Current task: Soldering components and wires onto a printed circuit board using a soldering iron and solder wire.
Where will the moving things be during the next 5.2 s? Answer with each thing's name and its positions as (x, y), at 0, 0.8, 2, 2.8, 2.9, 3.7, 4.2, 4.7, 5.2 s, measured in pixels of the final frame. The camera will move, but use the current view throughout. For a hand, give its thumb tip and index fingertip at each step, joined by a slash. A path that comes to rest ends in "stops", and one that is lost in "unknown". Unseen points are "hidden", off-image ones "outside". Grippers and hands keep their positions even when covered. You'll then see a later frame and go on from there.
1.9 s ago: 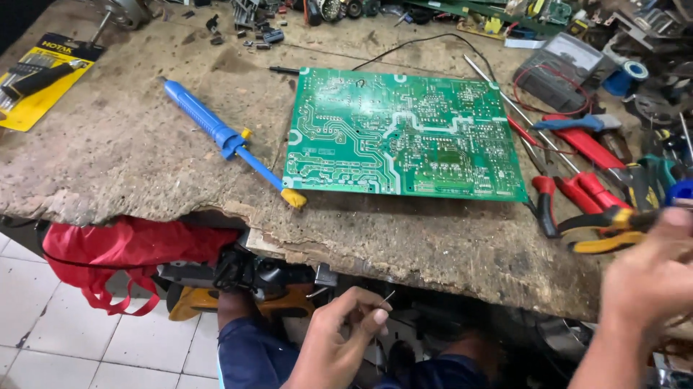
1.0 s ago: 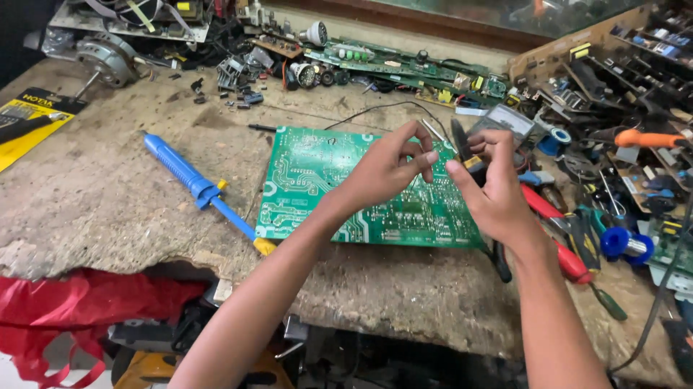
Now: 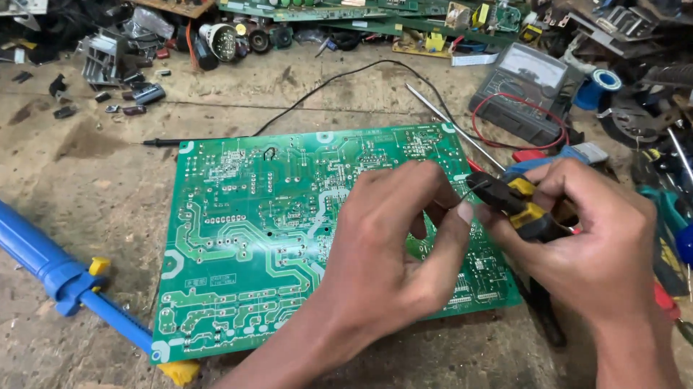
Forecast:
yellow and black cutting pliers: (522, 205) (526, 211) (518, 214) (516, 212) (517, 212) (518, 215) (516, 219) (519, 214) (532, 200)
left hand: (462, 212)/(445, 228) (448, 217)/(435, 223) (452, 207)/(451, 200) (451, 201)/(451, 201) (451, 201)/(451, 201) (455, 208)/(449, 205) (451, 201)/(444, 209) (441, 197)/(434, 208) (448, 199)/(445, 203)
right hand: (479, 210)/(544, 213) (496, 222)/(544, 226) (489, 215)/(543, 227) (487, 215)/(533, 224) (485, 215)/(536, 226) (485, 214)/(542, 219) (496, 228)/(503, 204) (495, 217)/(517, 192) (503, 201)/(528, 179)

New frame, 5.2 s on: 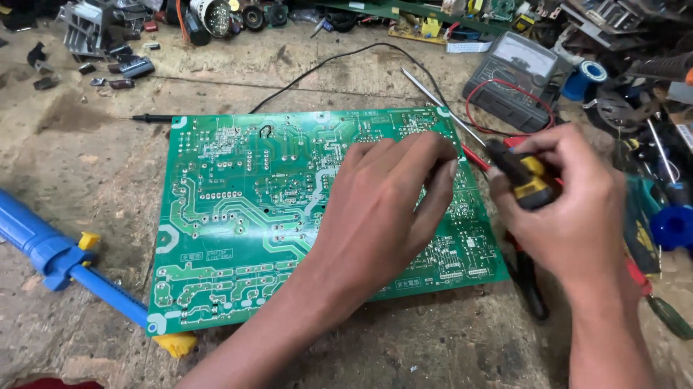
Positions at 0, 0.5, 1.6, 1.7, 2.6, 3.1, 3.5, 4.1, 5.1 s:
yellow and black cutting pliers: (525, 177) (537, 200) (501, 186) (492, 183) (497, 183) (506, 190) stops
left hand: (450, 169)/(447, 172) (467, 176)/(451, 193) (457, 161)/(454, 158) (454, 158)/(451, 152) (452, 156)/(445, 158) (453, 166)/(452, 166) (451, 160)/(443, 170) (456, 161)/(449, 168) (450, 171)/(444, 192)
right hand: (497, 179)/(522, 157) (486, 178)/(492, 184) (463, 193)/(522, 207) (461, 198)/(508, 200) (470, 199)/(507, 199) (485, 199)/(530, 212) (485, 198)/(534, 212) (469, 190)/(516, 201) (482, 188)/(530, 207)

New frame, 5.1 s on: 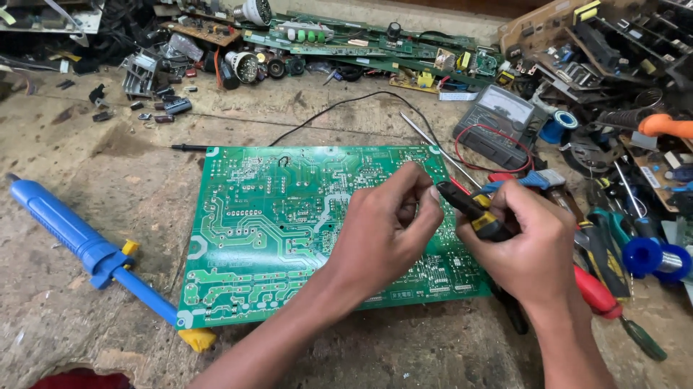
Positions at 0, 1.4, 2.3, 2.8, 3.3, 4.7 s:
yellow and black cutting pliers: (480, 215) (517, 199) (500, 233) (500, 234) (500, 225) (500, 225)
short thin black wire: hidden (455, 194) (455, 215) (455, 215) hidden hidden
left hand: (434, 197)/(430, 213) (452, 215)/(441, 222) (444, 230)/(436, 221) (442, 222)/(430, 221) (396, 221)/(388, 224) (376, 202)/(380, 207)
right hand: (464, 213)/(501, 229) (495, 198)/(532, 217) (464, 222)/(463, 213) (460, 224)/(459, 218) (683, 180)/outside (595, 182)/(603, 198)

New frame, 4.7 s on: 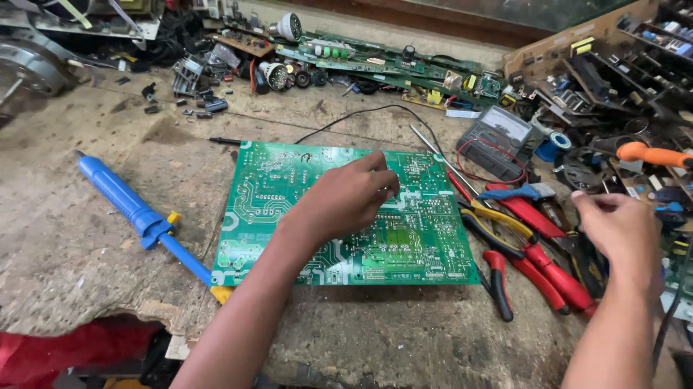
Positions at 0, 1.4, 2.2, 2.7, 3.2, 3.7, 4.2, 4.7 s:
dark blue solder wire spool: (638, 269) (638, 269) (568, 206) (474, 218) (429, 199) (395, 208) (397, 210) (402, 210)
orange-handled soldering iron: (631, 152) (631, 152) (631, 152) (631, 152) (631, 152) (631, 152) (627, 198) (619, 275)
left hand: (384, 191)/(387, 196) (222, 209)/(181, 207) (332, 294)/(303, 286) (468, 250)/(464, 194) (432, 225)/(428, 180) (392, 230)/(387, 197) (397, 233)/(389, 200) (401, 234)/(389, 200)
right hand: (577, 192)/(585, 208) (590, 213)/(585, 212) (579, 206)/(567, 187) (507, 218)/(529, 189) (602, 175)/(606, 171) (655, 180)/(647, 175) unknown

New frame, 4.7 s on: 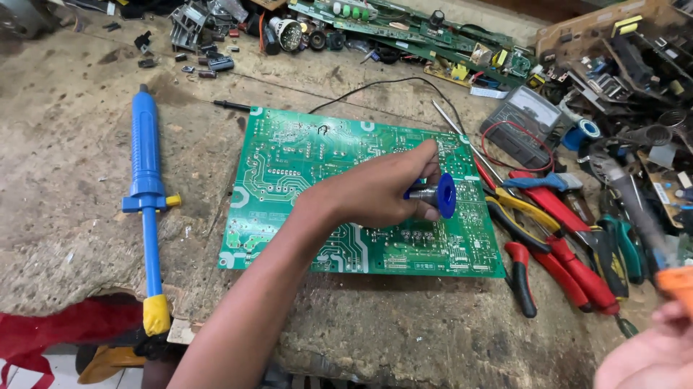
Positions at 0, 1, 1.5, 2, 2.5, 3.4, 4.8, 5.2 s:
dark blue solder wire spool: (434, 196) (426, 195) (429, 197) (428, 197) (393, 148) (381, 157) stops
orange-handled soldering iron: (674, 281) (522, 322) (522, 322) (524, 325) (576, 333) (584, 310) (530, 312) (528, 312)
left hand: (435, 222)/(425, 184) (430, 219)/(419, 186) (432, 224)/(422, 189) (431, 222)/(420, 186) (411, 157)/(386, 131) (435, 211)/(423, 216) (423, 207)/(422, 208) (423, 209)/(421, 209)
right hand: (661, 295)/(649, 300) (557, 351)/(571, 351) (559, 355)/(571, 354) (563, 358)/(576, 359) (612, 377)/(624, 376) (616, 340)/(631, 341) (568, 341)/(575, 338) (565, 341)/(574, 337)

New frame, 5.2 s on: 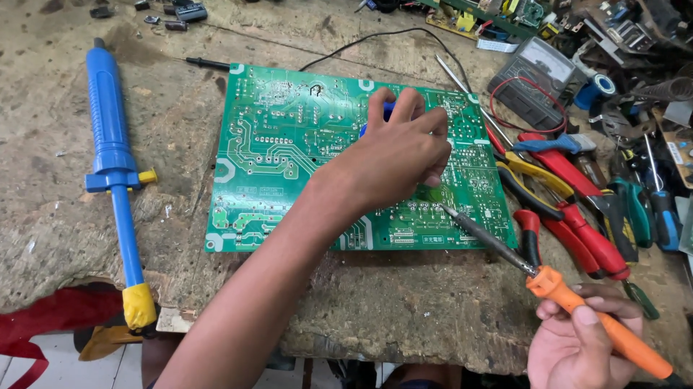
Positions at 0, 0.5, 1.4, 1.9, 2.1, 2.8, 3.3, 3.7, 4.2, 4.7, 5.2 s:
orange-handled soldering iron: (545, 283) (542, 285) (543, 287) (545, 289) (542, 288) (544, 288) (570, 287) (560, 287) (554, 289) (550, 289) (545, 287)
left hand: (429, 176)/(427, 176) (430, 177)/(425, 175) (427, 176)/(424, 176) (424, 176)/(423, 175) (423, 176)/(423, 174) (430, 171)/(425, 174) (406, 175)/(423, 181) (419, 185)/(424, 192) stops
right hand: (581, 311)/(590, 306) (576, 312)/(587, 312) (576, 316)/(588, 317) (580, 317)/(591, 317) (577, 317)/(589, 317) (580, 316)/(591, 317) (602, 319)/(615, 318) (592, 318)/(606, 317) (587, 318)/(603, 319) (584, 321)/(600, 318) (579, 318)/(593, 315)

